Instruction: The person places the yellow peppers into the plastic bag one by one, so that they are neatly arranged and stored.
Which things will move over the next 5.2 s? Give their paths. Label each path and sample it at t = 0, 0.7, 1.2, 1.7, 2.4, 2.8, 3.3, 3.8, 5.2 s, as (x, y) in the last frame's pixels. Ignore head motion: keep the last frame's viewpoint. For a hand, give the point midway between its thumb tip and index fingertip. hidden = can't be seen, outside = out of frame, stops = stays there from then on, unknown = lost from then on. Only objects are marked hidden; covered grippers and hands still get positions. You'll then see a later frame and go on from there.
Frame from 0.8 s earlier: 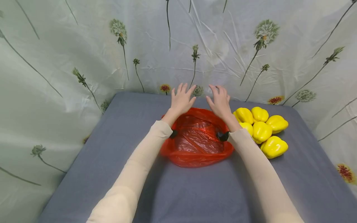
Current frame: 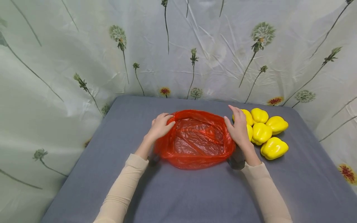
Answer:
yellow bell pepper: (249, 133) (249, 133) (249, 133) (237, 133) (236, 134) (234, 133) (233, 133) (236, 126) (211, 124)
left hand: (173, 119) (167, 126) (169, 130) (170, 133) (171, 134) (171, 134) (171, 133) (171, 133) (175, 135)
right hand: (226, 112) (246, 118) (245, 125) (241, 127) (239, 129) (237, 130) (235, 131) (239, 124) (213, 122)

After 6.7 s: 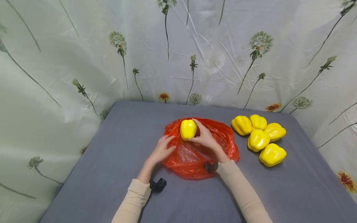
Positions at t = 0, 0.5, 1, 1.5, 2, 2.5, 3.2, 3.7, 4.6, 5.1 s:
right hand: (188, 129) (187, 129) (189, 130) (195, 132) (210, 131) (228, 130) (258, 125) (265, 127) (260, 135) (256, 138)

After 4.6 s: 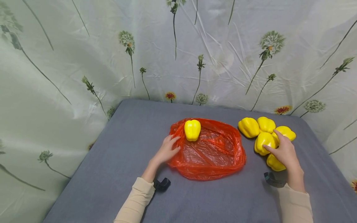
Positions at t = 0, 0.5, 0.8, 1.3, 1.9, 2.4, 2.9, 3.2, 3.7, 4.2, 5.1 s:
yellow bell pepper: (264, 144) (263, 144) (263, 143) (262, 141) (261, 138) (256, 135) (244, 132) (237, 131) (227, 132) (217, 133) (209, 132)
right hand: (268, 138) (264, 141) (263, 143) (264, 143) (263, 139) (258, 137) (245, 134) (239, 134) (228, 134) (217, 135) (209, 134)

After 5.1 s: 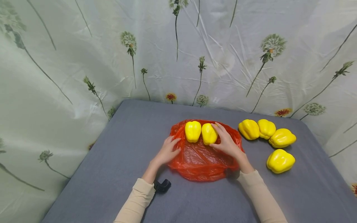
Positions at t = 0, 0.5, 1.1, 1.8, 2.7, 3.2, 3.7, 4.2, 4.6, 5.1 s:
right hand: (209, 135) (209, 135) (217, 135) (236, 128) (253, 121) (253, 123) (246, 125) (242, 126) (247, 131) (251, 131)

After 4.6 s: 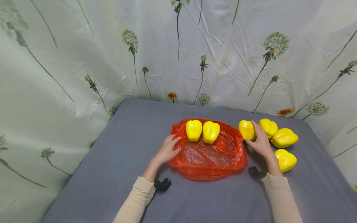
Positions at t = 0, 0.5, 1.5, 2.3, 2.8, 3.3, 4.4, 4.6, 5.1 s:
yellow bell pepper: (247, 130) (251, 129) (247, 130) (232, 139) (229, 140) (228, 137) stops
right hand: (248, 131) (253, 131) (250, 133) (233, 141) (230, 142) (231, 138) (240, 140) (247, 142) (278, 141)

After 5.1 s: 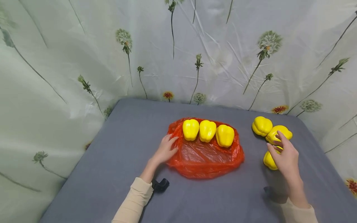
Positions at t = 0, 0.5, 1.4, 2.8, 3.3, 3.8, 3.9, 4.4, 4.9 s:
yellow bell pepper: (273, 160) (273, 160) (275, 156) (267, 149) (255, 146) (245, 144) (242, 144) (224, 146) (205, 149)
right hand: (273, 138) (290, 145) (280, 150) (270, 146) (258, 142) (248, 141) (245, 141) (226, 144) (206, 147)

